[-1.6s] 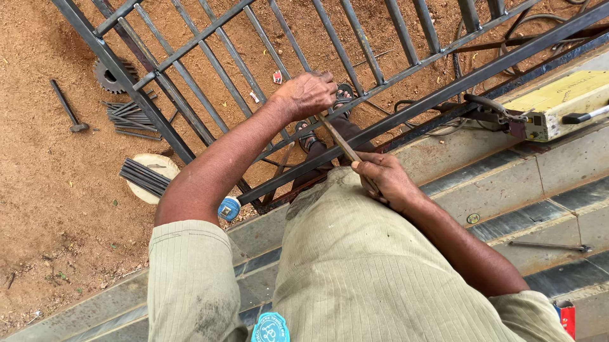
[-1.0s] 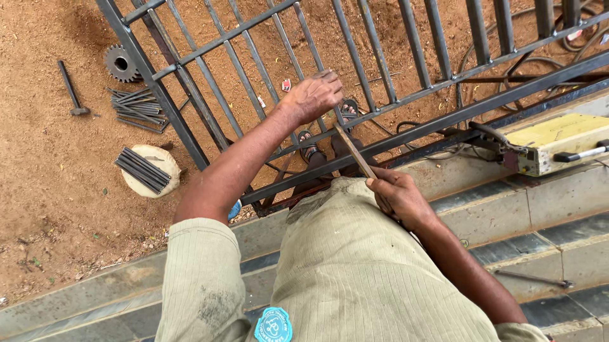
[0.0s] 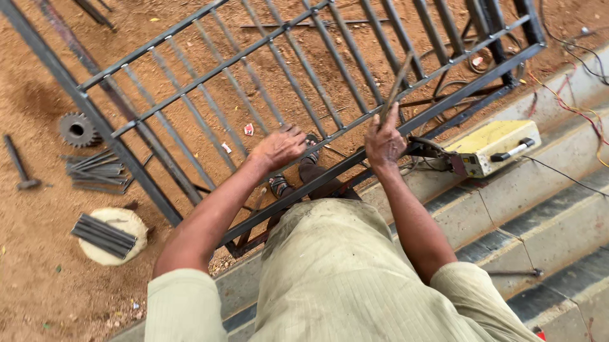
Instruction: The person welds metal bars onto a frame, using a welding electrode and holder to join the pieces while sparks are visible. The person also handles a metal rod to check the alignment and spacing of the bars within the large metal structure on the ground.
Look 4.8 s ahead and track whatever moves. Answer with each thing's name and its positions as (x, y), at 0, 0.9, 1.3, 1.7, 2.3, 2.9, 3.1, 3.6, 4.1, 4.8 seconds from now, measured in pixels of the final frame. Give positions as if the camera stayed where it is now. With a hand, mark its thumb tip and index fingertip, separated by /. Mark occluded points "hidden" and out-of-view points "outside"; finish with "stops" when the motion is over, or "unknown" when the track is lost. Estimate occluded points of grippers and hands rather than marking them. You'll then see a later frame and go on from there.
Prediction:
flat rusty metal rod: (396, 89) (393, 80) (393, 80) (393, 80) (398, 77) (398, 82) (394, 84) (398, 80) (393, 76) (365, 81)
left hand: (293, 146)/(293, 147) (280, 103)/(273, 107) (279, 112)/(275, 114) (286, 119)/(291, 125) (290, 115)/(289, 120) (258, 74)/(249, 78) (251, 75)/(245, 83) (263, 76)/(254, 88) (279, 100)/(267, 108) (253, 56)/(260, 59)
right hand: (378, 116)/(401, 104) (405, 154)/(426, 147) (392, 156)/(394, 158) (375, 128)/(385, 118) (372, 116)/(383, 114) (373, 123)/(381, 121) (370, 125)/(380, 124) (376, 118)/(385, 121) (376, 116)/(374, 117) (364, 127)/(363, 121)

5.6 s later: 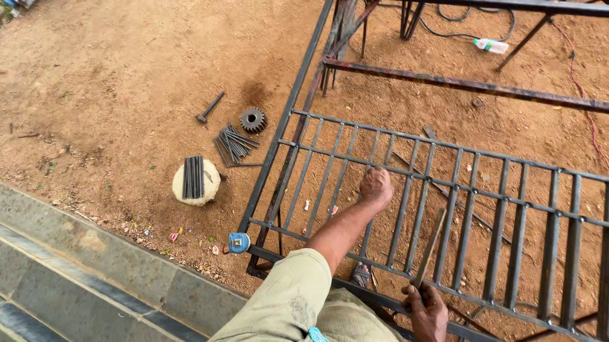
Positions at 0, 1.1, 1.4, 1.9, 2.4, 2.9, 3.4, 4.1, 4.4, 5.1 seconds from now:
flat rusty metal rod: (429, 249) (428, 185) (410, 170) (416, 169) (413, 167) (416, 168) (419, 165) (420, 162) (427, 159) (415, 170)
left hand: (384, 182)/(379, 177) (383, 226)/(381, 219) (393, 225)/(391, 222) (401, 223)/(400, 221) (403, 221)/(401, 220) (405, 223)/(406, 223) (407, 222)/(406, 222) (408, 216)/(406, 216) (404, 189)/(401, 189) (384, 211)/(381, 208)
right hand: (410, 287)/(411, 282) (439, 191)/(448, 193) (410, 170)/(421, 172) (410, 168)/(414, 168) (411, 168)/(411, 169) (413, 169)/(413, 170) (416, 163)/(412, 166) (417, 162)/(417, 163) (424, 164)/(429, 161) (424, 168)/(419, 169)

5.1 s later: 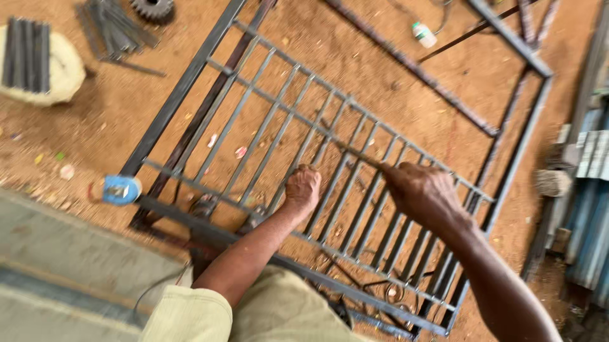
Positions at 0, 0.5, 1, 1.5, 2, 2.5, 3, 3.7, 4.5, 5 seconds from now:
flat rusty metal rod: (371, 162) (348, 170) (323, 179) (322, 181) (333, 183) (360, 245) (332, 225) (295, 198) (292, 201) (299, 210)
left hand: (307, 177)/(306, 173) (304, 193)/(300, 190) (301, 194)/(300, 189) (304, 189)/(302, 186) (298, 189)/(294, 188) (322, 154)/(321, 158) (311, 166)/(306, 164) (306, 157)/(302, 158) (301, 157)/(298, 156) (293, 165)/(290, 162)
right hand: (389, 171)/(381, 168) (364, 176)/(363, 178) (333, 181)/(327, 180) (331, 181)/(324, 181) (346, 191)/(342, 189) (367, 273)/(372, 261) (340, 247)/(339, 234) (303, 200)/(299, 202) (299, 202)/(291, 199) (308, 216)/(301, 216)

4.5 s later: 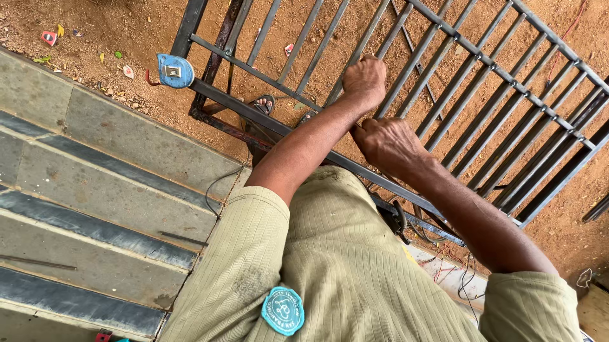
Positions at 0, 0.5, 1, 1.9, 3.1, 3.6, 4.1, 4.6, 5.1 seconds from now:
flat rusty metal rod: (356, 127) (365, 138) (395, 162) (429, 137) (408, 98) (411, 98) (410, 100) (445, 155) (466, 177)
left hand: (367, 73)/(363, 72) (357, 84)/(352, 80) (342, 98)/(340, 91) (355, 74)/(351, 73) (353, 83)/(348, 78) (353, 83)/(349, 80) (353, 81)/(348, 85) (366, 85)/(360, 86) (366, 87)/(370, 67)
right hand: (365, 128)/(354, 126) (376, 145)/(367, 145) (401, 187)/(402, 176) (428, 166)/(434, 155) (407, 128)/(403, 117) (406, 129)/(402, 118) (407, 132)/(405, 121) (427, 182)/(441, 175) (436, 184)/(448, 183)

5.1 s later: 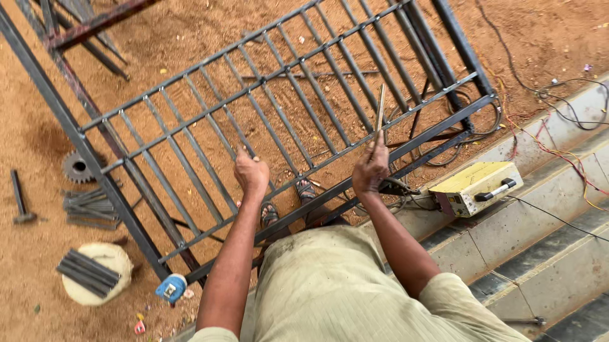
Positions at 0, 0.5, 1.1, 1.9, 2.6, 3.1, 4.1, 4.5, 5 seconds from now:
flat rusty metal rod: (379, 119) (362, 120) stops
black welding electrode holder: (397, 187) (397, 187) (397, 187) (379, 177) (237, 115) (236, 115) (238, 114) (233, 115) (233, 115)
left hand: (257, 159)/(246, 148) (245, 151)/(237, 156) (253, 148)/(248, 153) (248, 148)/(235, 136) (245, 149)/(236, 136) (248, 146)/(252, 148) (247, 146)/(246, 140) (248, 145)/(250, 147) (249, 146)/(248, 145)
right hand: (371, 145)/(378, 133) (350, 140)/(360, 129) (350, 189)/(354, 187) (382, 174)/(370, 169) (225, 132)/(238, 99) (223, 135)/(234, 98) (228, 136)/(235, 108) (220, 132)/(230, 98) (221, 133)/(233, 101)

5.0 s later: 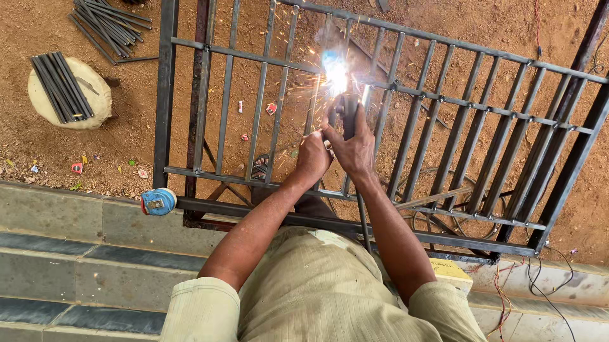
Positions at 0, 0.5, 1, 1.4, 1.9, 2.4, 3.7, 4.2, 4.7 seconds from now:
black welding electrode holder: (346, 112) (355, 113) (374, 190) (359, 220) (353, 224) (349, 219) (346, 217) (369, 247) (410, 264)
left hand: (329, 141)/(328, 140) (327, 136)/(328, 129) (324, 147)/(325, 137) (348, 147)/(348, 128) (351, 134)/(355, 133) (350, 132)/(355, 130) (355, 135)/(356, 127) (359, 142)/(353, 136) (351, 140)/(343, 134)
right hand: (325, 125)/(359, 100) (334, 126)/(370, 102) (355, 199)/(384, 187) (337, 222)/(367, 215) (329, 223)/(362, 215) (326, 218)/(361, 210) (325, 216)/(359, 209) (346, 240)/(371, 241) (394, 271)/(403, 263)

